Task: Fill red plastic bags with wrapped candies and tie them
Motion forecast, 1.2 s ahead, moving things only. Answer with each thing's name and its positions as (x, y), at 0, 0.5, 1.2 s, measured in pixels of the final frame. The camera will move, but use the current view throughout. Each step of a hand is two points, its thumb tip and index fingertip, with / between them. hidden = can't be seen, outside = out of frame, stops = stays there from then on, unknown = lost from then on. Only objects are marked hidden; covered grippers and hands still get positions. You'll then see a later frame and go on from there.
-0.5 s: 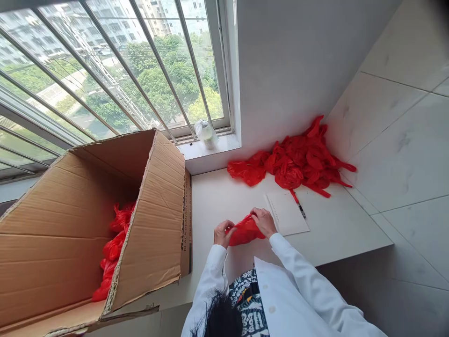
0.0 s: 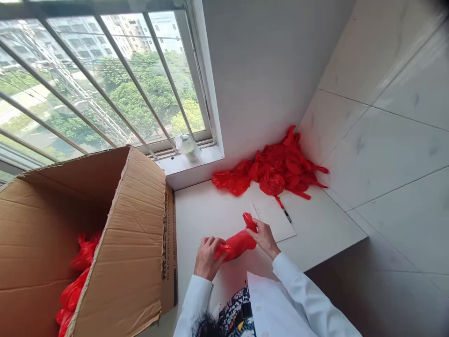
red plastic bag of candies: (237, 244) (232, 245) (232, 256)
left hand: (223, 252)/(227, 248) (199, 277)/(212, 275) (216, 269)/(209, 287)
right hand: (247, 228)/(248, 228) (260, 220)/(257, 218) (247, 257)/(243, 250)

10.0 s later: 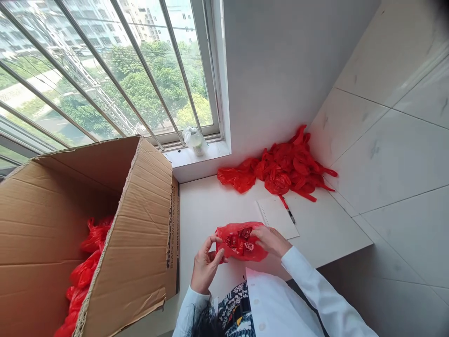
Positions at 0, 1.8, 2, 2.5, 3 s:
red plastic bag of candies: (241, 242) (228, 242) (229, 242) (234, 247) (234, 237)
left hand: (226, 247)/(221, 243) (239, 242)/(239, 227) (234, 238)/(239, 240) (235, 234)/(239, 234) (234, 244)/(235, 244)
right hand: (260, 239)/(251, 239) (236, 239)/(224, 237) (230, 244)/(220, 241) (234, 227)/(234, 229) (242, 229)/(234, 231)

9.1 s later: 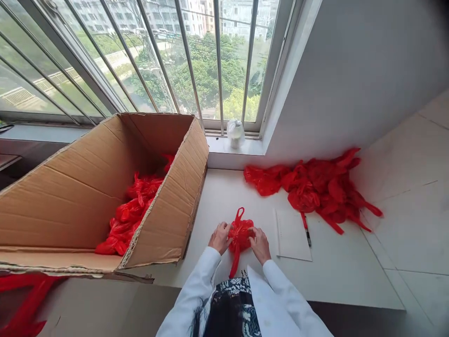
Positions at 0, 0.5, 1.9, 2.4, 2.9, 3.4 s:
red plastic bag of candies: (240, 234) (238, 237) (244, 225) (244, 228) (246, 231) (248, 228)
left hand: (229, 239)/(234, 231) (230, 239)/(233, 236) (222, 235)/(225, 234) (226, 254)/(222, 254) (223, 239)/(221, 249) (220, 241)/(227, 235)
right hand: (251, 239)/(246, 232) (244, 234)/(242, 235) (271, 223)/(268, 222) (275, 220)/(270, 221) (264, 230)/(265, 212) (262, 227)/(273, 211)

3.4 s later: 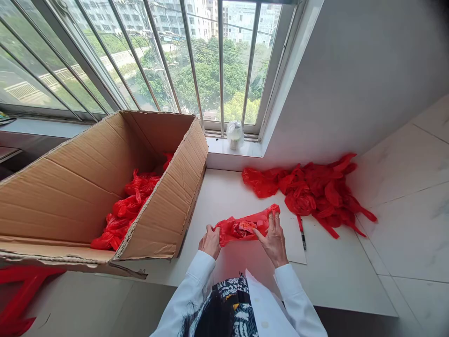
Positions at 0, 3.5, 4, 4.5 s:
left hand: (215, 240)/(222, 234) (233, 251)/(236, 226) (229, 254)/(236, 227) (228, 251)/(237, 229)

